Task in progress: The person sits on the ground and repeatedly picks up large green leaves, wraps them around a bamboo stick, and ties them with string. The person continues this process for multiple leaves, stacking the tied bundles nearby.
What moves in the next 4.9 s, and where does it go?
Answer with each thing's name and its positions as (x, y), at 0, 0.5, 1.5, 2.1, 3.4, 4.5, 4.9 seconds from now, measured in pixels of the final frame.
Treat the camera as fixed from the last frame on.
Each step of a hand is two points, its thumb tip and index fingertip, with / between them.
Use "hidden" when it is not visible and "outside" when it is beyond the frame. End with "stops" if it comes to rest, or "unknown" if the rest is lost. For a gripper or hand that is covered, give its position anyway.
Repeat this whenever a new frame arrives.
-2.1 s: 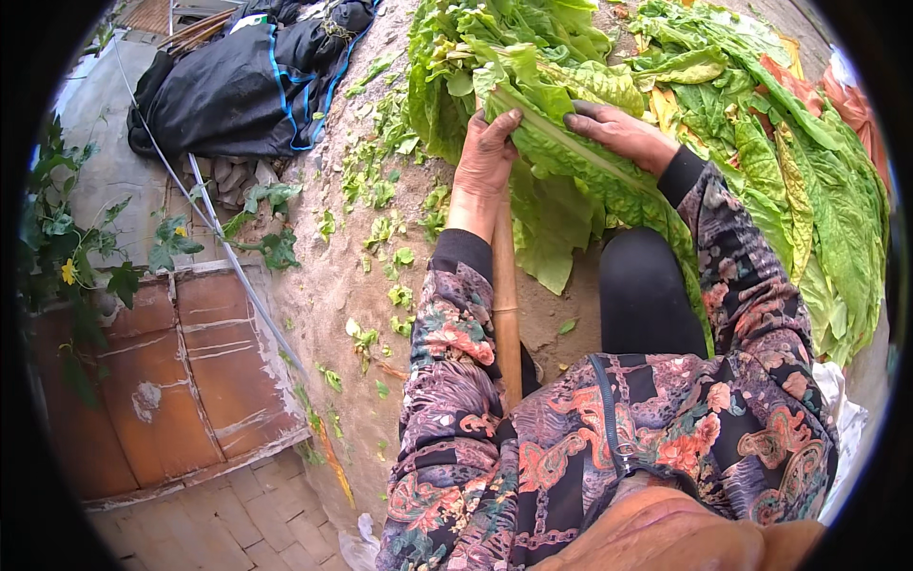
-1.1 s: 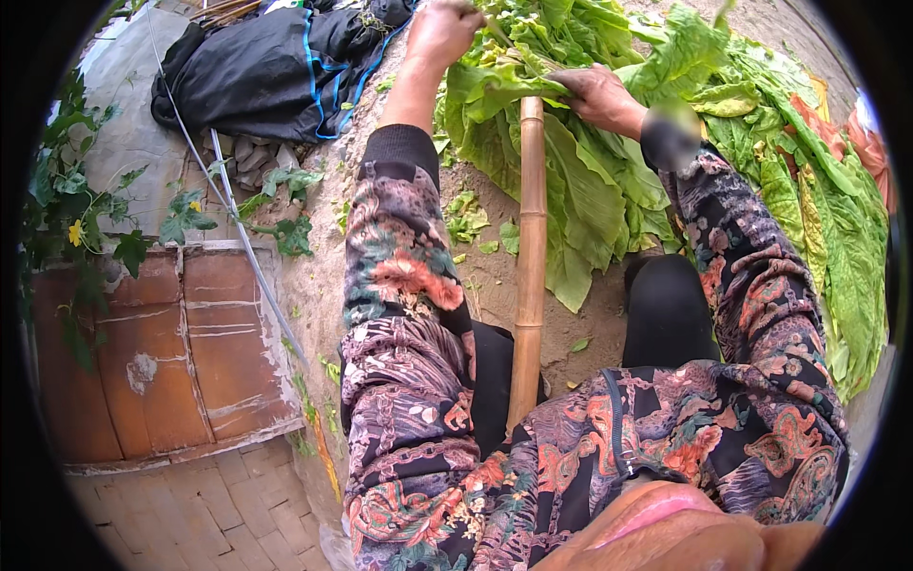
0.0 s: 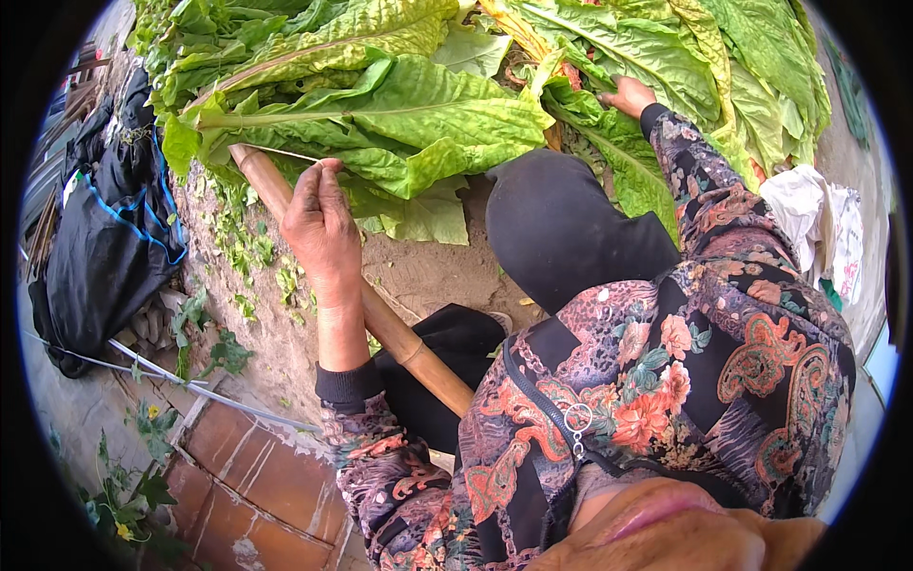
thin white string: (288, 154) (282, 152) (304, 172) hidden (257, 152) hidden hidden
bunch of pale yellow-green leaves: (613, 143) (597, 126) (454, 91) (462, 62) (438, 132) stops
bunch of broad green leaves: hidden hidden hidden (635, 28) (656, 110) (425, 79) (433, 64)
left hand: (327, 171)/(337, 163) (326, 172)/(333, 163) (328, 202)/(335, 200) (227, 124)/(225, 130) (279, 167)/(285, 155) (351, 117)/(316, 107) (357, 122)/(323, 98)
right hand: (600, 89)/(610, 78) (604, 86)/(609, 72) (333, 116)/(327, 106) (265, 115)/(253, 128) (657, 58)/(656, 32) (482, 33)/(439, 6) (428, 25)/(386, 18)

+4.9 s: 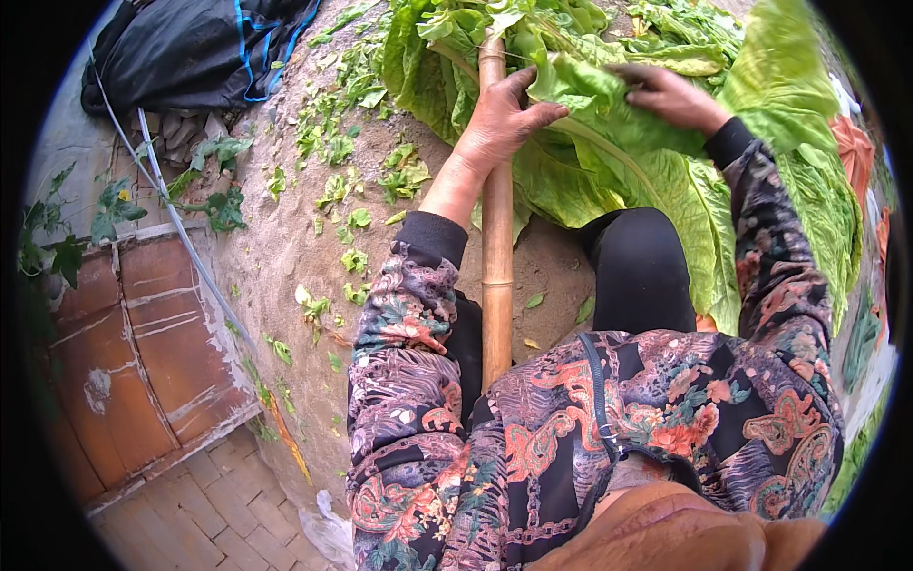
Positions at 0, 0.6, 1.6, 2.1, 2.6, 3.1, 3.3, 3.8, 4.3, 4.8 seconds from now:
bamboo pole: (496, 207) (496, 207) (496, 207) (496, 207) (496, 207) (496, 207) (496, 207) (478, 190) (469, 203) (440, 184)
thin white string: hidden (505, 84) (467, 15) (283, 17) (433, 149) hidden hidden hidden hidden hidden
bunch of broad green leaves: (671, 121) (640, 114) (659, 29) (694, 57) (577, 59) (563, 135) stops
orange cloth sheet: (852, 154) (852, 154) (852, 154) (852, 154) (852, 154) (852, 154) (852, 154) (734, 330) (770, 361) (774, 436)
left hand: (565, 111)/(542, 75) (539, 121)/(532, 112) outside (224, 8)/(231, 8) (426, 193)/(427, 202) (407, 274)/(399, 281) (421, 299)/(414, 300) (431, 289)/(430, 296) (424, 271)/(433, 268) (424, 213)/(434, 210)
right hand: (638, 95)/(614, 67) (628, 117)/(607, 93) (529, 48)/(514, 39) (518, 74)/(496, 61) (547, 89)/(564, 47) (593, 134)/(597, 111) (715, 195)/(746, 185) (683, 342)/(713, 337) (710, 309)/(709, 295) (769, 345)/(765, 346)

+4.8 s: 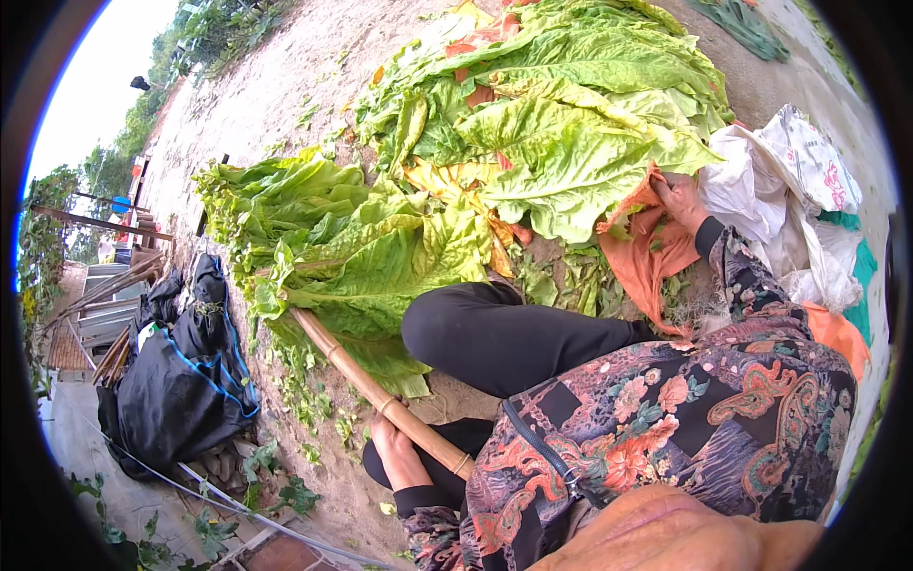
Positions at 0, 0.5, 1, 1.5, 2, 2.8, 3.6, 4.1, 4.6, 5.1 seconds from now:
bamboo pole: (364, 381) (370, 375) (392, 385) (389, 408) (384, 394) stops
bunch of crinkled light green leaves: hidden hidden hidden (595, 310) (578, 263) (593, 201) (577, 262) (516, 233) (413, 366) (393, 407)
orange cloth sheet: (645, 243) (640, 269) (687, 358) (451, 120) stops
pile of large green leaves: (556, 114) (556, 114) (609, 229) (555, 160) stops
left hand: (380, 403)/(385, 396) (379, 378)/(384, 372) (377, 381)/(383, 373) (389, 417)/(392, 410) (383, 442)/(388, 440) (382, 420)/(388, 418) (366, 382)/(368, 379) (425, 307)/(438, 307) (366, 380)/(360, 348) (374, 375)/(362, 355)
right hand: (653, 176)/(657, 180) (666, 146)/(661, 154) (717, 315)/(719, 313) (600, 286)/(582, 249) (549, 238)/(546, 218) (607, 174)/(590, 161) (575, 259)/(556, 243) (597, 237)/(566, 211) (431, 182)/(392, 159) (438, 370)/(396, 346)

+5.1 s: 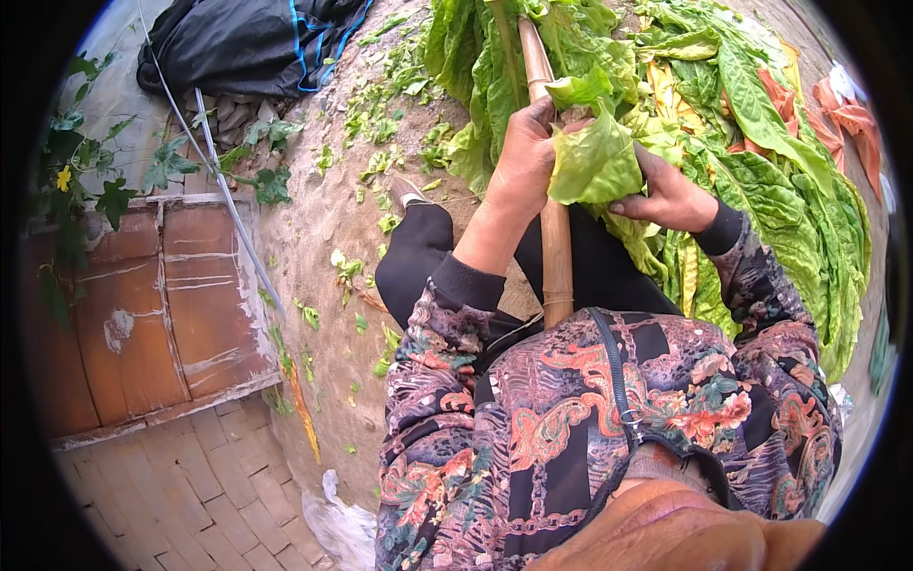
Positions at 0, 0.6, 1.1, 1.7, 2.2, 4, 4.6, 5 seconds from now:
thin white string: hidden (489, 199) (515, 143) (556, 59) (557, 58) (596, 62) (584, 70) (576, 76)
bunch of crinkled light green leaves: (606, 164) (569, 140) (563, 140) (593, 171) (593, 171) hidden hidden hidden
bunch of wrinkled green leaves: hidden hidden hidden (736, 282) (726, 241) (621, 57) (649, 104) (647, 75)
bunch of yellowing leaves: hidden hidden hidden hidden hidden hidden (739, 243) (713, 250)
left hand: (589, 123)/(587, 101) (464, 184)/(466, 187) (512, 5)/(511, 6) (577, 103)/(581, 92) (575, 103)/(580, 88) (616, 98)/(621, 94) (487, 95)/(494, 103) (590, 108)/(599, 110)
right hand: (628, 189)/(608, 131) (530, 83)/(530, 78) (532, 67)/(525, 72) (684, 210)/(698, 195) (734, 199)/(741, 169) (626, 38)/(602, 4) (546, 104)/(570, 71) (718, 181)/(736, 181)

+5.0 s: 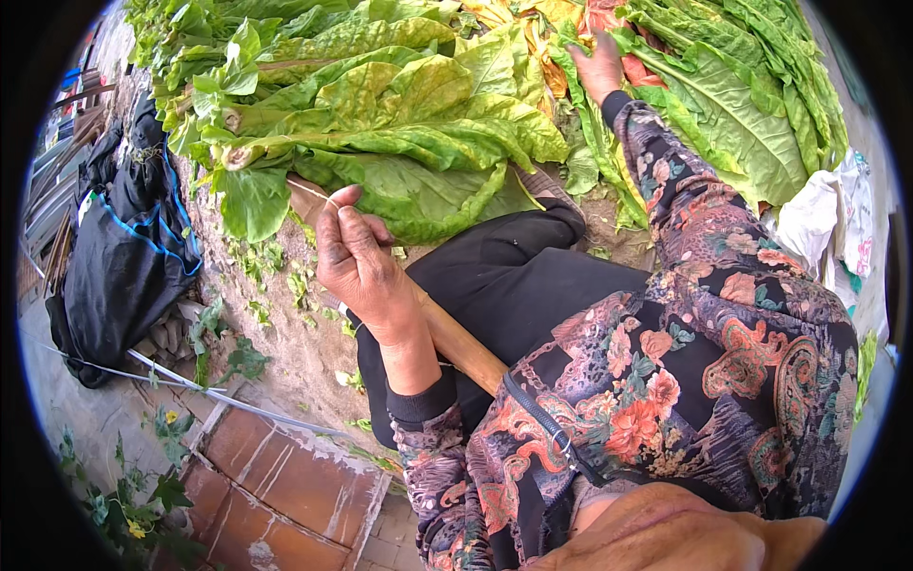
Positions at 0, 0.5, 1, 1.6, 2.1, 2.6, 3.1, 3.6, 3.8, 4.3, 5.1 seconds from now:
thin white string: (310, 190) (313, 171) hidden hidden (302, 174) (301, 171) (301, 169) (300, 168) (300, 165) (298, 164) (305, 163)
bunch of yellowing leaves: (606, 128) (597, 134) (449, 181) (384, 144) (437, 131) (424, 166) (466, 139) (459, 174) stops
broad veined green leaf: (735, 126) (735, 126) (735, 126) (735, 126) (735, 126) (735, 126) (735, 126) (735, 126) (747, 131) (661, 175) (631, 158)
left hand: (350, 204)/(360, 188) (383, 182)/(361, 163) (372, 187)/(350, 144) (365, 160)/(353, 132) (376, 192)/(343, 172) (359, 230)/(366, 229) (295, 189)/(296, 194) (340, 180)/(329, 173) (338, 176)/(327, 167) (333, 177)/(324, 168) (346, 177)/(336, 170)
right hand: (560, 54)/(578, 36) (589, 98)/(587, 65) (497, 89)/(461, 86) (406, 110)/(379, 71) (479, 138)/(430, 106) (386, 167)/(358, 160) (326, 169)/(315, 156) (609, 61)/(608, 41) (661, 91)/(663, 87) (679, 35)/(677, 22) (595, 75)/(593, 56)

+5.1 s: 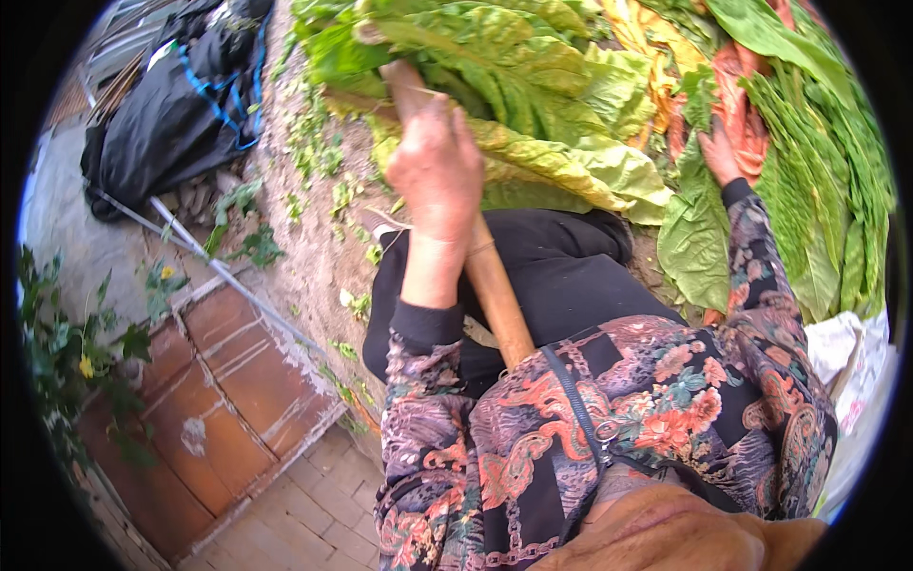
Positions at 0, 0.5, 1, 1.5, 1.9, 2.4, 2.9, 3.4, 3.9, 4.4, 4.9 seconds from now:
thin white string: (421, 90) (396, 129) (374, 168) (469, 148) (461, 139) (467, 137) (474, 135) (479, 141) (456, 123) (471, 134) (484, 145)
broad veined green leaf: (696, 214) (512, 20) (588, 88) (547, 97) stops
bunch of narrow green leaves: hidden hidden (788, 220) (777, 193) (770, 198) (735, 190) (727, 179) (751, 179) (613, 197) (522, 157) (639, 161)
left hand: (454, 118)/(446, 108) (345, 73)/(348, 74) (367, 203)/(379, 202) (506, 179)/(516, 175) (501, 169)/(511, 166) (507, 172)/(516, 167) (517, 171)/(525, 167) (523, 179)/(530, 174) (479, 154)/(487, 142) (406, 168)/(412, 164) (547, 164)/(543, 158)
right hand: (694, 127)/(698, 110) (462, 74)/(424, 68) (503, 166)/(499, 108) (780, 141)/(793, 111) (771, 146)/(783, 123) (737, 131)/(736, 120) (648, 155)/(666, 139) (688, 131)/(699, 125) (584, 161)/(580, 124) (464, 133)/(452, 126) (507, 149)/(495, 126)

